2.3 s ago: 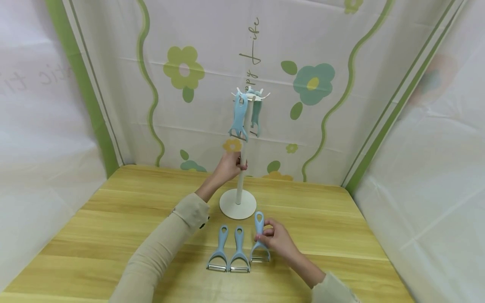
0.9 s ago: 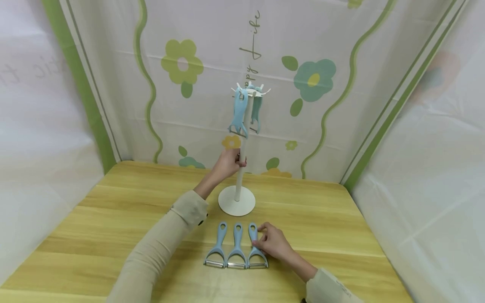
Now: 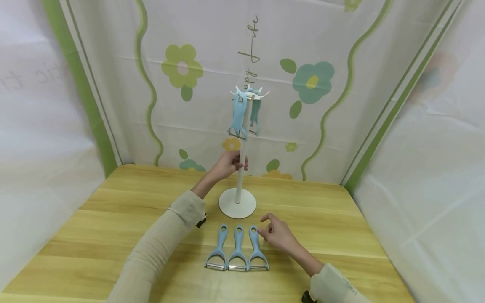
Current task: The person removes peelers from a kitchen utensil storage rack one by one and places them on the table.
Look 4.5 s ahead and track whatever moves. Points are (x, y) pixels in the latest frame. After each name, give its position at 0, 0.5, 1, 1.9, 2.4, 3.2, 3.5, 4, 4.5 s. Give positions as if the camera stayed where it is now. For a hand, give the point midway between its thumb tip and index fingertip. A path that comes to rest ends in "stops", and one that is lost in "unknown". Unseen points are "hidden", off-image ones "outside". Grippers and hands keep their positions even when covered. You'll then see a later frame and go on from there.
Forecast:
light turquoise peeler: (238, 116) (238, 116) (238, 116) (238, 116) (238, 116) (252, 120) (253, 121) (257, 118) (260, 123)
right hand: (259, 228) (260, 223) (262, 212) (261, 163) (259, 139) (249, 119) (250, 120) (252, 117) (257, 122)

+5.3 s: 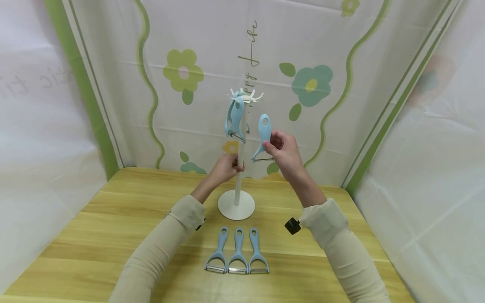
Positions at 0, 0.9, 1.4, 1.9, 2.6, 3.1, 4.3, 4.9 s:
light turquoise peeler: (264, 139) (269, 159) (272, 171) (275, 181) (279, 201) (280, 218) (278, 247) (277, 252)
right hand: (263, 141) (269, 162) (271, 173) (274, 184) (278, 203) (280, 220) (279, 248) (278, 250)

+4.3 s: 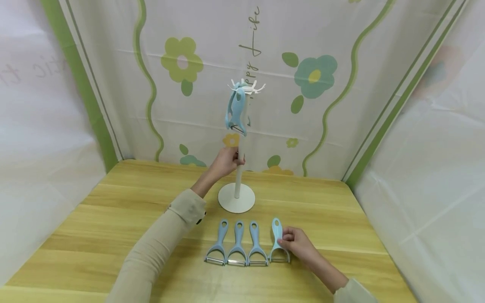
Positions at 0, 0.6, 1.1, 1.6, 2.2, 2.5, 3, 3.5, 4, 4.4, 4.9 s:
light blue peeler: (237, 111) (237, 111) (237, 111) (237, 111) (237, 111) (237, 111) (237, 111) (237, 111) (259, 113) (260, 115) (264, 109)
right hand: (279, 242) (278, 244) (279, 240) (280, 229) (278, 221) (275, 214) (272, 177) (265, 129) (256, 115) (257, 119) (260, 113)

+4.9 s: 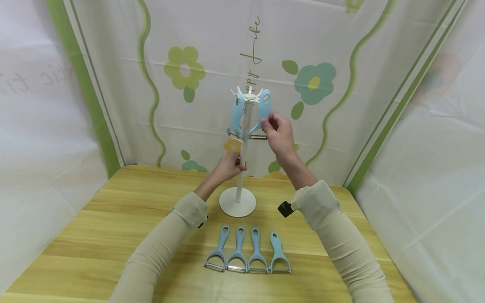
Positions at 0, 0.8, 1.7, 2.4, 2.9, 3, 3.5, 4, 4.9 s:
light blue peeler: (264, 115) (263, 121) (271, 138) (278, 156) (282, 173) (283, 178) (291, 197) (296, 213) (302, 243)
right hand: (261, 119) (262, 125) (269, 142) (274, 162) (280, 179) (281, 183) (290, 201) (296, 216) (303, 244)

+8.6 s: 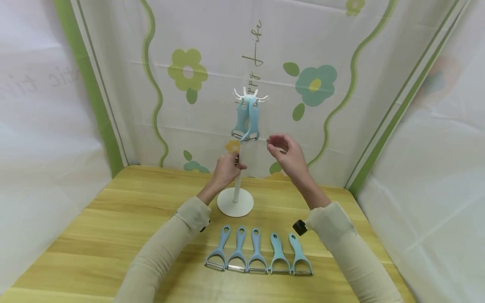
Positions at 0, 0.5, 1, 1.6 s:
right hand: (268, 142) (254, 119) (254, 120) (259, 119)

